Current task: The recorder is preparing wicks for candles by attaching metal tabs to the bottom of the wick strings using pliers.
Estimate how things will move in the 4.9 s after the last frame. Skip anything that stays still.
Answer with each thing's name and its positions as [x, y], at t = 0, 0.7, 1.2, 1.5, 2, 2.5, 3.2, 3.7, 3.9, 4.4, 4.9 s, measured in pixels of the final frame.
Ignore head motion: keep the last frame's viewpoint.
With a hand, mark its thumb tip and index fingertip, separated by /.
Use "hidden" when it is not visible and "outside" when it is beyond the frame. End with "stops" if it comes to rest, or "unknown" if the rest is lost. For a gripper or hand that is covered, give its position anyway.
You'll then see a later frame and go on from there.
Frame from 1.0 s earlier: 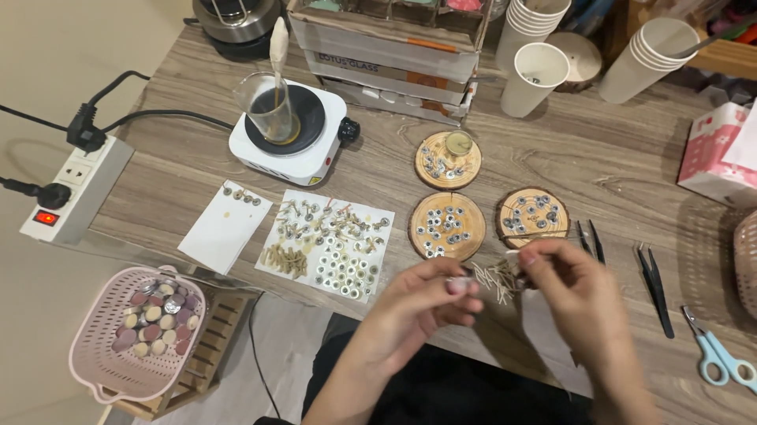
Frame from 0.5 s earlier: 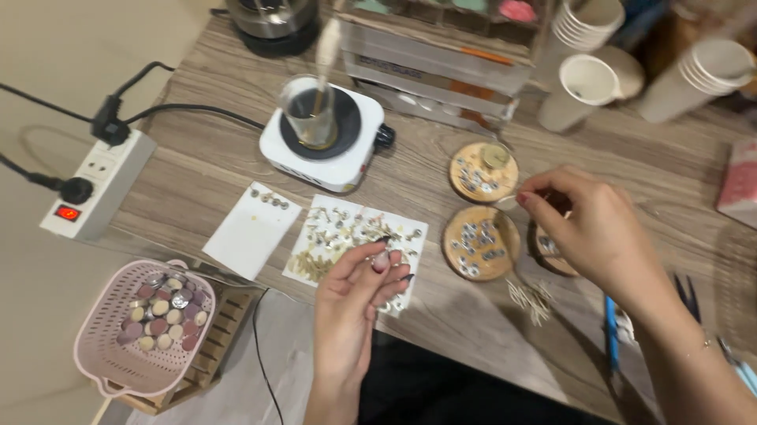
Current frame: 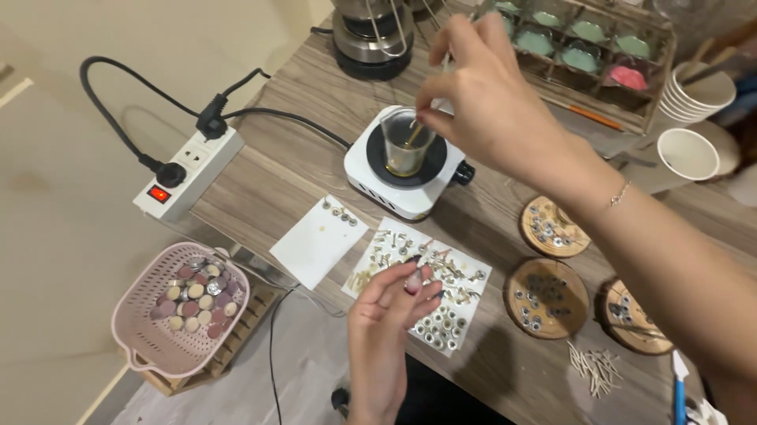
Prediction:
short white wick: [414, 123] [558, 187] [640, 349] [656, 316] [605, 230] [431, 107] [445, 101] [437, 127] [441, 122] [473, 106] [573, 197]
small round metal wick tab: [426, 273] [441, 275] [595, 368] [577, 361] [496, 301] [426, 287] [438, 297] [447, 298] [441, 293] [413, 289] [412, 165]
wax-coated wooden stirring stick: [415, 131] [415, 131] [415, 131] [415, 131] [415, 131] [435, 127] [441, 120] [435, 125] [435, 132] [449, 122] [449, 122]
left hand: [412, 279]/[419, 265] [429, 286]/[433, 271] [584, 380]/[594, 361] [568, 374]/[572, 348] [477, 330]/[476, 309] [419, 306]/[417, 290] [433, 314]/[431, 297] [442, 316]/[439, 298] [434, 311]/[433, 293] [402, 296]/[411, 281] [416, 171]/[394, 156]
right hand: [424, 122]/[426, 109] [577, 188]/[586, 173] [666, 363]/[664, 348] [684, 329]/[683, 315] [628, 247]/[617, 236] [443, 97]/[445, 102] [467, 87]/[472, 84] [450, 120]/[450, 114] [451, 108]/[454, 103] [483, 98]/[484, 94] [585, 162]/[579, 159]

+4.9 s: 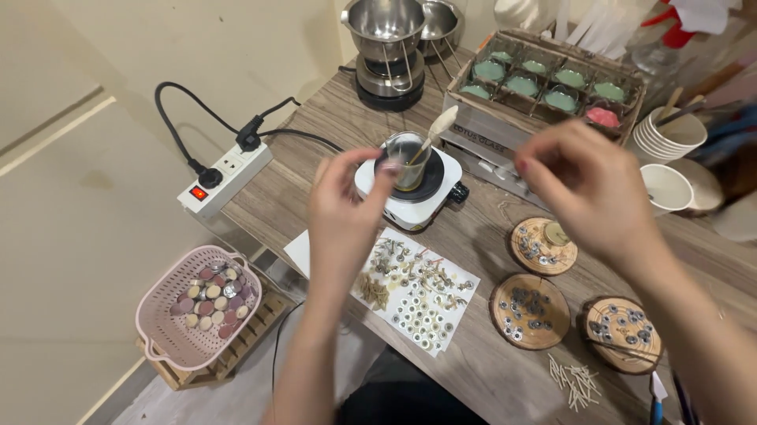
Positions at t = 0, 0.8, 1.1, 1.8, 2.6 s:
short white wick: [531, 200] [658, 318] [654, 318] [663, 336] [488, 241]
small round metal wick tab: [392, 164] hidden hidden hidden [492, 258]
left hand: [393, 168]/[378, 157] [398, 174]/[383, 132] [398, 175]/[379, 134] [405, 174]/[386, 131] [486, 258]/[481, 233]
right hand: [527, 163]/[526, 162] [687, 323]/[685, 315] [675, 324]/[674, 313] [680, 342]/[687, 334] [510, 238]/[494, 237]

